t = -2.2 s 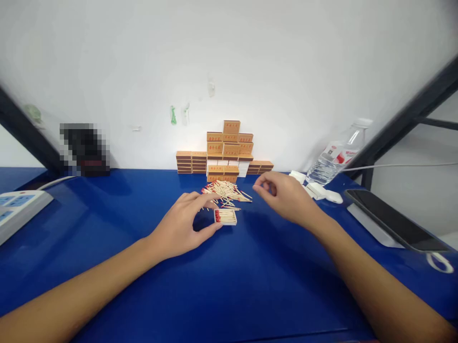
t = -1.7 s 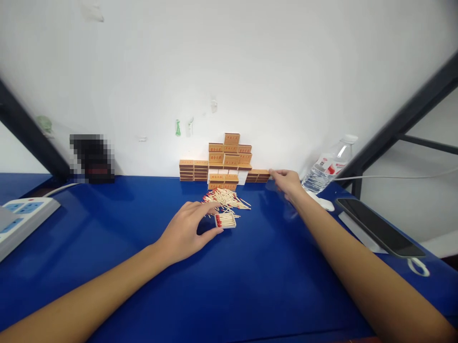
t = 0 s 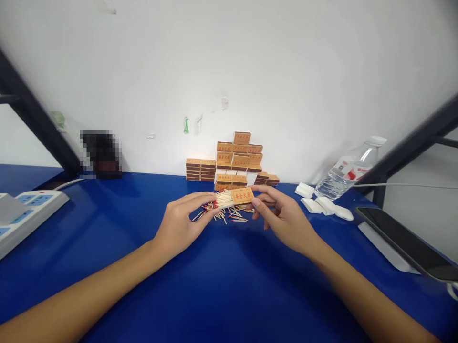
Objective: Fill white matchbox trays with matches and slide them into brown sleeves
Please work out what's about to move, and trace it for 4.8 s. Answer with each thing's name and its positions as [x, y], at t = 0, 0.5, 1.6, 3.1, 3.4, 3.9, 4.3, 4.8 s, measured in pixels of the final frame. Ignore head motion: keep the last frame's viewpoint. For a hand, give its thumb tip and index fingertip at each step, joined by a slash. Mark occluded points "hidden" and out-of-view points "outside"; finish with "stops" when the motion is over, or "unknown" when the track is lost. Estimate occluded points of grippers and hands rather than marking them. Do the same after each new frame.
brown matchbox sleeve: [243, 195] [237, 203] [201, 160] [210, 158] stops
white matchbox tray: [326, 205] [326, 205] [326, 205] [243, 228] [236, 237] stops
small bunch of red-tipped matches: hidden hidden hidden hidden hidden [250, 210] [247, 213] [235, 239]
left hand: [218, 210]/[219, 198] [222, 216]/[223, 197] [198, 167]/[197, 157] [228, 237]/[225, 218] [227, 252]/[226, 229] [238, 253]/[230, 226] [233, 245]/[231, 234] [229, 243]/[229, 232]
right hand: [252, 200]/[247, 188] [246, 209]/[241, 196] [250, 212]/[240, 196] [251, 235]/[252, 240] [251, 213]/[254, 213] [255, 211]/[259, 216] [253, 215]/[257, 221] [244, 233]/[244, 237]

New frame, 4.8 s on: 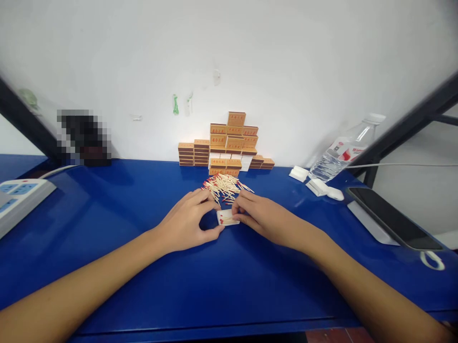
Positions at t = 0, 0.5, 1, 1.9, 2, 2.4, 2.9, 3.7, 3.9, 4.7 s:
red-tipped match: hidden hidden [233, 205] [239, 215] [239, 215] [240, 214] hidden hidden hidden hidden
left hand: [222, 225]/[222, 215] [222, 223]/[223, 213] [221, 222]/[220, 214] [219, 217]/[220, 207] [219, 218]/[220, 208] [218, 217]/[220, 208] [220, 216]/[221, 207] [220, 220]/[221, 211] stops
right hand: [237, 215]/[236, 219] [240, 198]/[240, 202] [240, 203]/[242, 207] [246, 219]/[249, 218] [245, 218]/[251, 221] [242, 207]/[235, 206] [228, 206]/[232, 206] [234, 207]/[236, 211] [240, 198]/[240, 202] [249, 192]/[251, 197]

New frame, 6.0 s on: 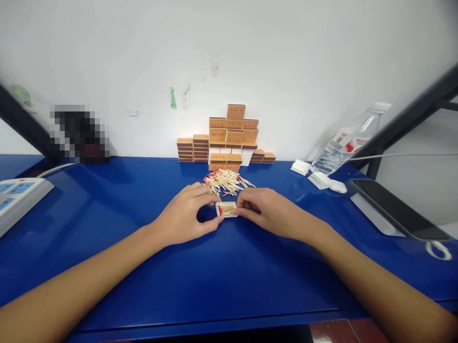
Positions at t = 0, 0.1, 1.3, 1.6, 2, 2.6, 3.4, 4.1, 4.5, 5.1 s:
white matchbox tray: [227, 210] [227, 210] [230, 217] [230, 217] [228, 214] [228, 214] [229, 215] [228, 219] [228, 220] [226, 216]
red-tipped match: hidden hidden hidden hidden [236, 201] [236, 201] [233, 201] [231, 204] [232, 204] [224, 213]
left hand: [222, 216]/[222, 207] [222, 217]/[222, 207] [224, 225]/[224, 214] [224, 225]/[225, 214] [222, 221]/[223, 212] [222, 222]/[223, 212] [223, 223]/[222, 213] [221, 227]/[222, 217] [220, 228]/[221, 219] [219, 222]/[220, 215]
right hand: [237, 210]/[244, 215] [237, 210]/[242, 213] [235, 197]/[233, 193] [234, 197]/[235, 197] [244, 194]/[245, 198] [242, 194]/[244, 197] [237, 200]/[239, 201] [234, 201]/[238, 207] [235, 203]/[239, 207] [230, 209]/[233, 212]

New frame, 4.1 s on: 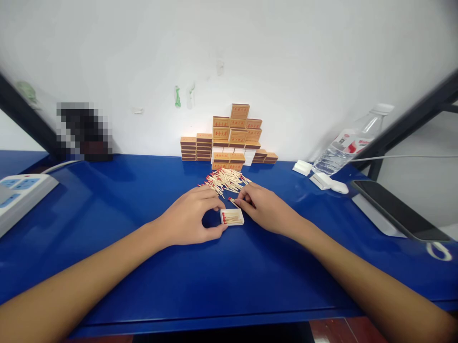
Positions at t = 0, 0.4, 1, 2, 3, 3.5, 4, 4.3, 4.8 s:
white matchbox tray: [232, 217] [232, 218] [229, 214] [232, 215] [233, 214] [229, 209] stops
red-tipped match: [234, 202] [235, 203] [228, 211] hidden hidden hidden hidden hidden hidden
small bunch of red-tipped matches: hidden hidden hidden hidden [233, 184] [245, 191] [231, 206] stops
right hand: [237, 200]/[241, 205] [238, 202]/[242, 206] [234, 207]/[236, 210] [234, 192]/[235, 193] [232, 188]/[238, 190] [250, 191]/[252, 194] [233, 206]/[235, 208] [240, 206]/[241, 207] [239, 205]/[242, 208]

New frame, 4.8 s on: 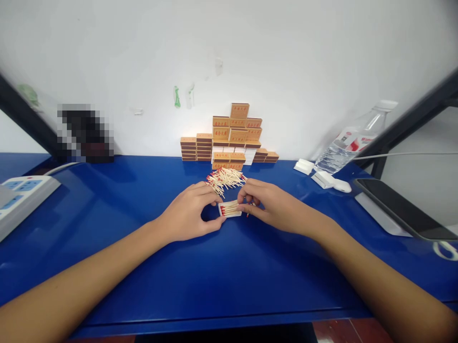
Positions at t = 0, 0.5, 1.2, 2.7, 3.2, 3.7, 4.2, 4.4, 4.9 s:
white matchbox tray: [230, 210] [230, 210] [232, 212] [226, 198] [224, 189] [226, 197] [228, 206] [227, 201] [227, 202]
red-tipped match: hidden hidden hidden [240, 198] [238, 201] [238, 200] [228, 206] hidden hidden
left hand: [225, 217]/[225, 208] [225, 217]/[225, 210] [225, 218]/[226, 211] [219, 204]/[219, 195] [219, 198]/[216, 188] [220, 204]/[220, 194] [221, 211]/[223, 203] stops
right hand: [239, 205]/[242, 208] [237, 208]/[242, 211] [234, 207]/[237, 210] [245, 189]/[237, 189] [241, 202]/[244, 204] [242, 199]/[245, 203] [236, 202]/[237, 203] [248, 195]/[247, 197] [249, 207]/[251, 212]

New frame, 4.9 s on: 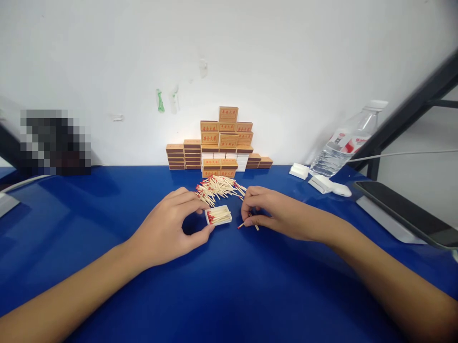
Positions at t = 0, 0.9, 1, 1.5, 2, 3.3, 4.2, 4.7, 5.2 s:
white matchbox tray: [218, 216] [223, 227] [224, 228] [224, 226] [225, 228] [224, 221] [227, 234] [224, 221] [223, 222]
red-tipped match: [243, 224] [225, 226] [225, 226] hidden hidden hidden hidden hidden hidden
red-tipped match: [256, 227] [253, 222] [253, 221] [252, 219] [231, 216] hidden hidden hidden hidden
left hand: [211, 223]/[212, 214] [217, 233]/[219, 224] [216, 234]/[219, 224] [216, 233]/[216, 223] [217, 236]/[217, 226] [217, 230]/[217, 222] [219, 241]/[221, 231] [217, 229]/[215, 223] [217, 229]/[214, 222]
right hand: [244, 220]/[247, 225] [231, 225]/[231, 227] [230, 225]/[231, 228] [250, 221]/[263, 223] [238, 217]/[242, 223] [239, 205]/[245, 210] [233, 223]/[230, 228] [246, 193]/[249, 194] [250, 190]/[249, 194]

